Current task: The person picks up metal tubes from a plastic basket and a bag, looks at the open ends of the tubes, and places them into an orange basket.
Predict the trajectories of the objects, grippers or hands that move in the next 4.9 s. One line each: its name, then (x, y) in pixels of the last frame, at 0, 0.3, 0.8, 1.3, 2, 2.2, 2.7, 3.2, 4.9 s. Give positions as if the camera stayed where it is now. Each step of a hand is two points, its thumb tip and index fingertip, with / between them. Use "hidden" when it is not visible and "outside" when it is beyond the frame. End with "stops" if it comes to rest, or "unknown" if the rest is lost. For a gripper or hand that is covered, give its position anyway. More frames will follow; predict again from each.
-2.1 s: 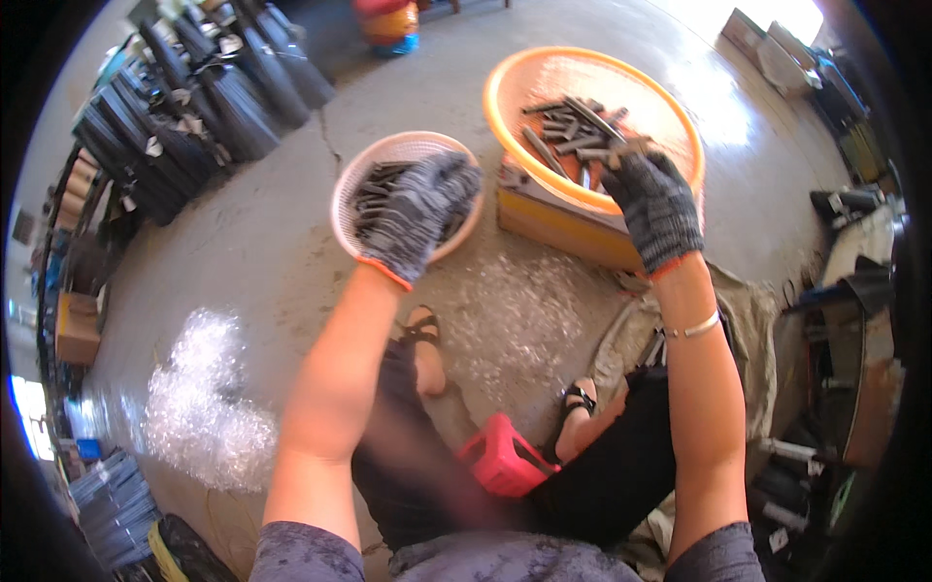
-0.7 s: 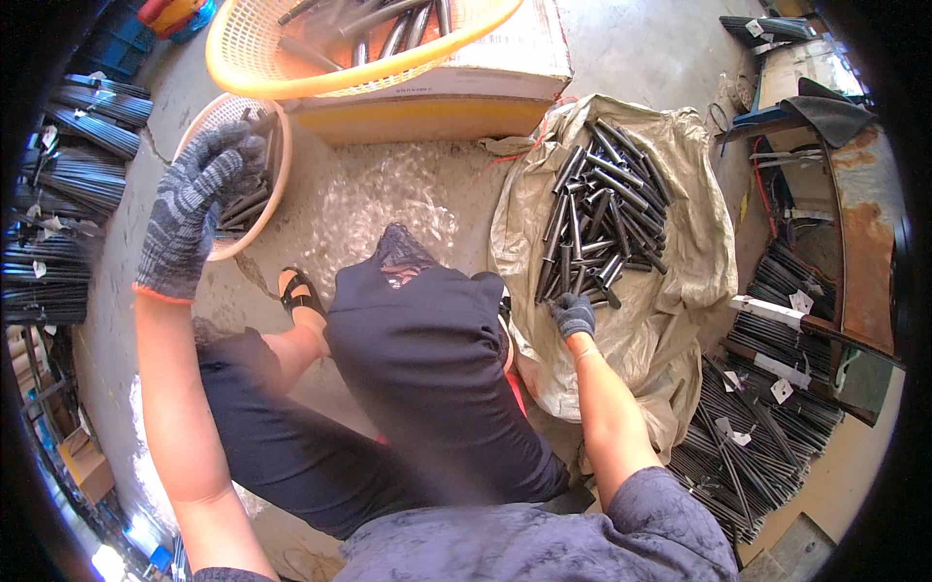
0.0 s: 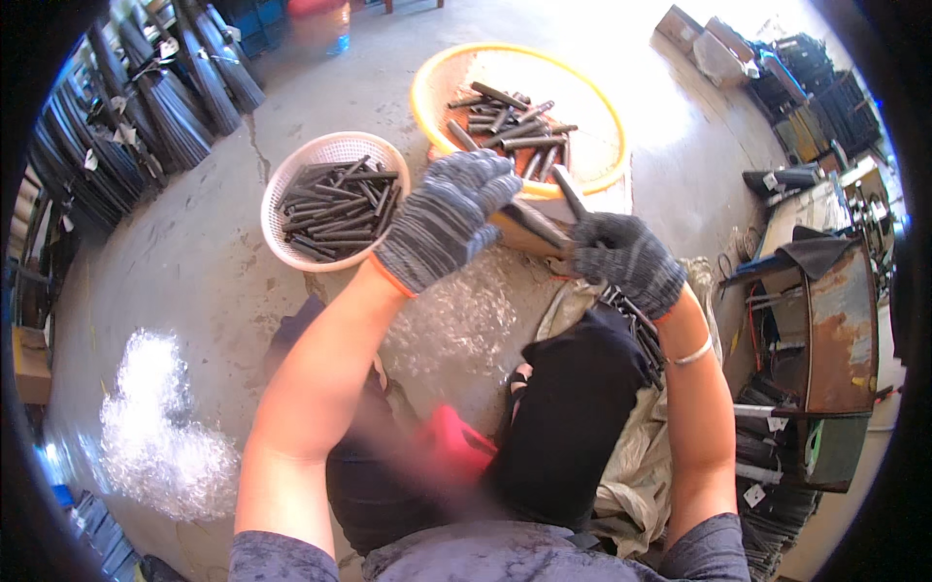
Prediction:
pair of dark metal tubes: (550, 215) (496, 138) (419, 186) (442, 215) (453, 201) (456, 205) (457, 212) (436, 200) (443, 207)
left hand: (496, 224)/(515, 182) (429, 184)/(427, 158) (434, 198)/(435, 174) (472, 233)/(462, 196) (473, 222)/(461, 187) (472, 221)/(461, 186) (473, 241)/(481, 214) (447, 227)/(451, 187) (445, 228)/(451, 189)
right hand: (575, 261)/(574, 252) (497, 178)/(497, 174) (468, 238)/(471, 221) (488, 186)/(487, 170) (492, 181)/(488, 172) (489, 182)/(487, 172) (505, 159)/(509, 153) (490, 188)/(489, 180) (472, 197)/(471, 190)

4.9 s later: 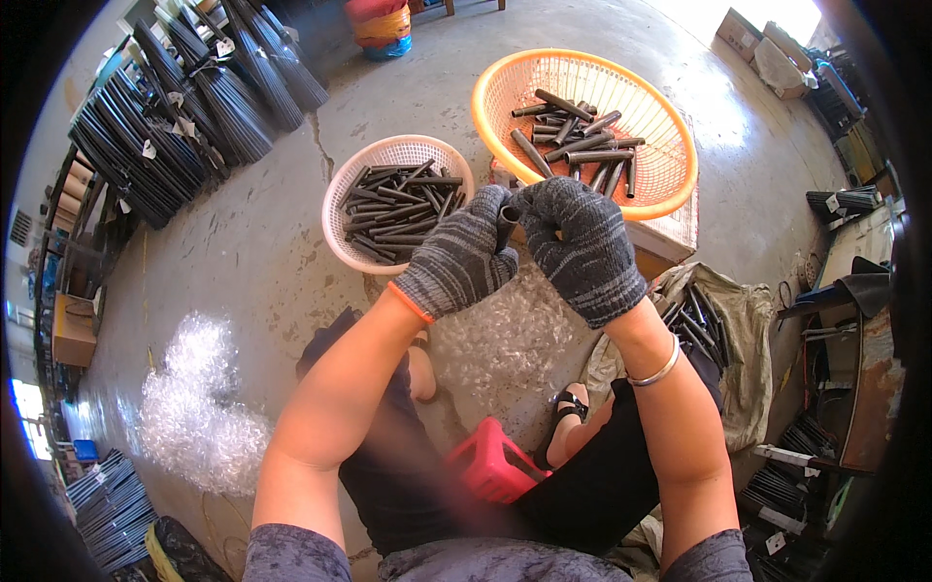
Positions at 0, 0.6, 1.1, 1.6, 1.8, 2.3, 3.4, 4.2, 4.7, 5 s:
pair of dark metal tubes: (504, 224) (495, 215) (494, 269) (477, 261) (476, 243) (462, 186) (584, 174) (569, 183) hidden hidden
small flat metal blade: hidden hidden hidden hidden hidden (462, 257) (613, 157) (638, 145) (736, 262) hidden
left hand: (505, 246)/(514, 206) (522, 244)/(513, 213) (524, 258)/(529, 239) (507, 250)/(518, 236) (495, 218)/(507, 204) (472, 185)/(473, 168) (499, 203)/(499, 185) (499, 202)/(500, 185) (476, 197)/(485, 183) (481, 205)/(489, 190)
right hand: (533, 218)/(532, 211) (547, 205)/(547, 198) (554, 190)/(552, 183) (661, 141)/(665, 131) (598, 186)/(591, 172) (475, 259)/(474, 253) (617, 166)/(618, 158) (639, 152)/(637, 142) (731, 272)/(733, 263) (644, 434)/(649, 437)

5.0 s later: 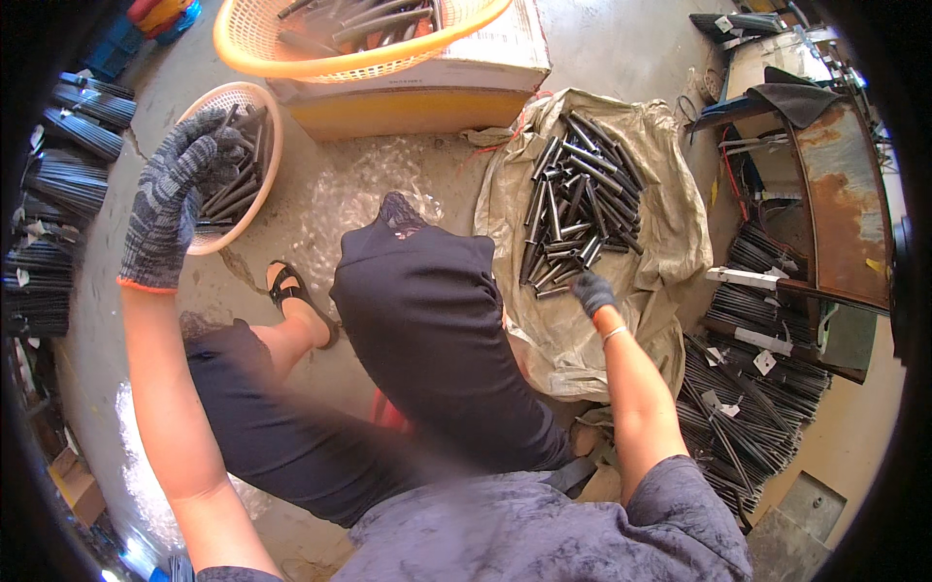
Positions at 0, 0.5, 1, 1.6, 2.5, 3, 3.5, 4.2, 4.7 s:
pair of dark metal tubes: hidden hidden (557, 287) (416, 22) (176, 138) (222, 143) (231, 126) (231, 124) (241, 140)
small flat metal blade: hidden hidden hidden hidden (254, 222) (227, 88) (235, 78) (243, 76) (249, 75)
left hand: (217, 133)/(237, 108) (258, 134)/(271, 112) (281, 132)/(291, 110) (297, 114)/(269, 49) (182, 127)/(201, 84) (259, 145)/(242, 107) (274, 139)/(243, 104) (255, 119)/(227, 94) (268, 164)/(269, 125)
right hand: (577, 286)/(584, 288) (531, 286)/(539, 285) (538, 303)/(538, 302) (527, 96)/(502, 89) (268, 227)/(256, 212) (254, 87)/(238, 62) (278, 72)/(242, 55) (263, 66)/(248, 63) (268, 45)/(264, 45)

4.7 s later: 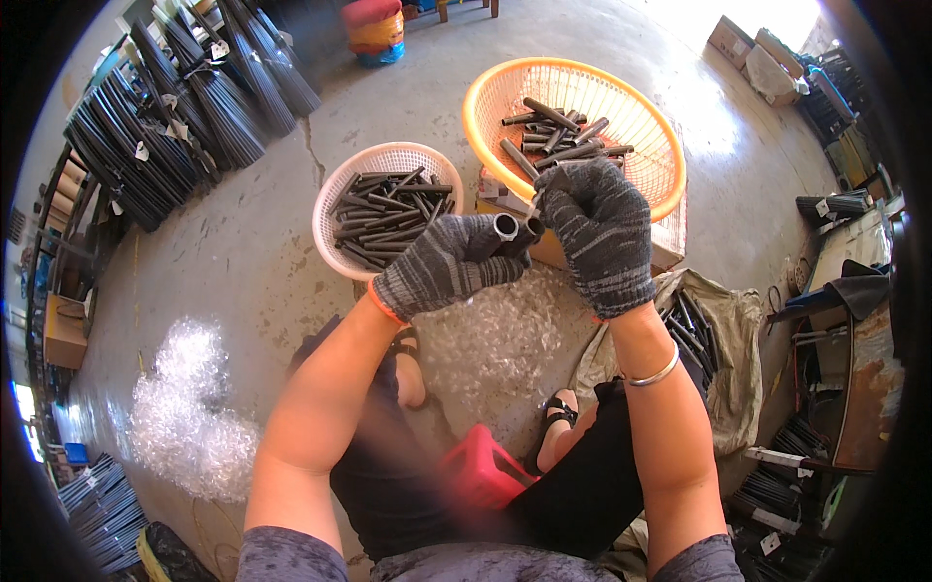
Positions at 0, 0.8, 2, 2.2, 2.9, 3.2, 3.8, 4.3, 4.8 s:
pair of dark metal tubes: (504, 239) (485, 224) (498, 229) (502, 235) (489, 252) (469, 257) (458, 194) (598, 142) (552, 162)
small flat metal blade: (536, 202) (525, 210) hidden hidden hidden (603, 165) (463, 267) (585, 181) (653, 316)
left hand: (520, 268)/(526, 240) (489, 245)/(495, 211) (516, 244)/(507, 212) (512, 243)/(504, 218) (511, 265)/(520, 237) (502, 251)/(511, 240) (456, 178)/(463, 168) (475, 188)/(468, 172) (466, 183)/(455, 167)
right hand: (557, 190)/(555, 190) (549, 221)/(549, 209) (533, 218)/(531, 209) (531, 219)/(526, 212) (569, 180)/(574, 178) (603, 176)/(605, 169) (468, 276)/(469, 269) (584, 185)/(590, 183) (561, 178)/(550, 153)

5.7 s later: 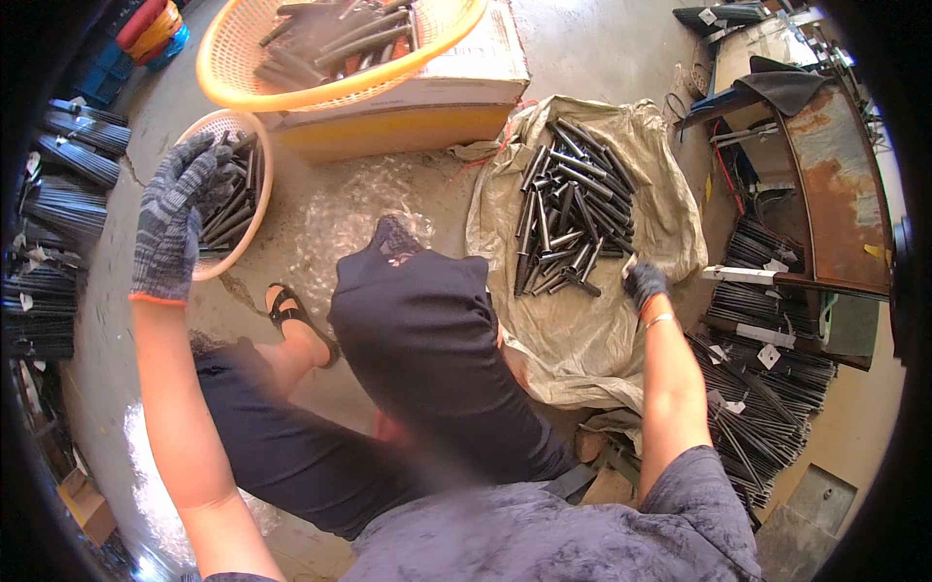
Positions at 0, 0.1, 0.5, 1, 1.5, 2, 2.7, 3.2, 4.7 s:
pair of dark metal tubes: hidden hidden hidden hidden (561, 268) (344, 54) (265, 191) (232, 168) (227, 213)
small flat metal blade: (629, 266) (617, 291) (571, 264) (568, 231) (545, 274) (489, 264) (297, 237) hidden (225, 122)
left hand: (215, 154)/(225, 134) (222, 154)/(231, 134) (262, 148)/(266, 131) (261, 166)/(267, 144) (262, 169)/(265, 144) (259, 138)/(269, 108) (266, 219)/(264, 177) (253, 188)/(254, 136) (242, 209)/(253, 170)
right hand: (634, 272)/(635, 270) (611, 296)/(612, 294) (567, 263)/(570, 264) (563, 233)/(564, 235) (548, 271)/(551, 271) (403, 158)/(404, 140) (304, 230)/(312, 208) (259, 112)/(249, 101) (241, 105)/(231, 100)

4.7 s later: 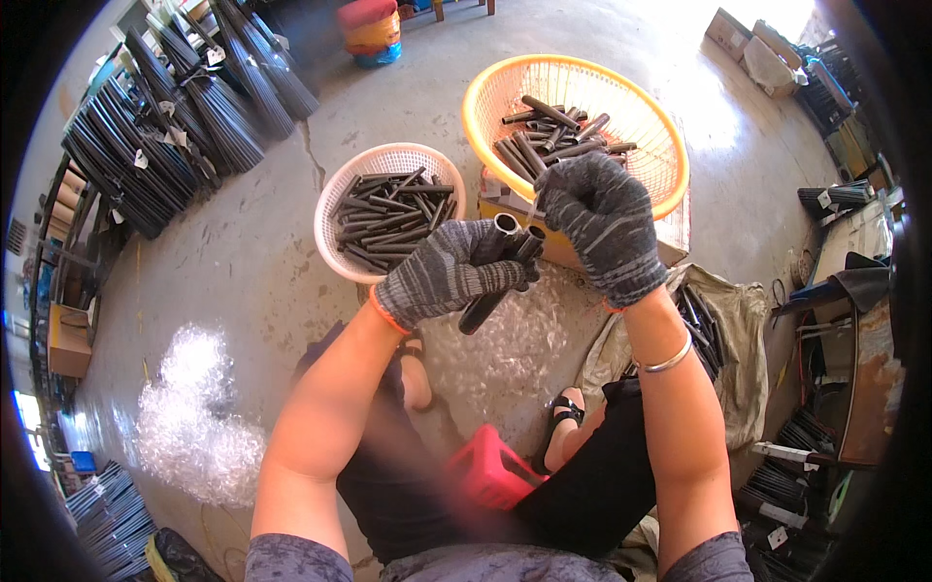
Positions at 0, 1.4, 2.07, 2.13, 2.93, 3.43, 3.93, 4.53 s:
pair of dark metal tubes: (498, 265) (484, 225) (493, 200) (493, 203) (504, 216) (480, 210) (458, 235) (472, 168)
small flat metal blade: (536, 202) (515, 208) (523, 184) (523, 187) (526, 201) (631, 141) (594, 179) (479, 232)
left hand: (519, 272)/(531, 246) (483, 238)/(484, 201) (478, 215)/(469, 190) (481, 216)/(473, 192) (492, 244)/(496, 191) (487, 238)/(493, 206) (480, 220)/(488, 192) (479, 188)/(477, 170)
right hand: (553, 199)/(551, 192) (522, 235)/(521, 223) (524, 204)/(528, 206) (520, 203)/(526, 205) (540, 188)/(541, 178) (627, 155)/(633, 142) (588, 198)/(584, 190) (479, 249)/(478, 240)

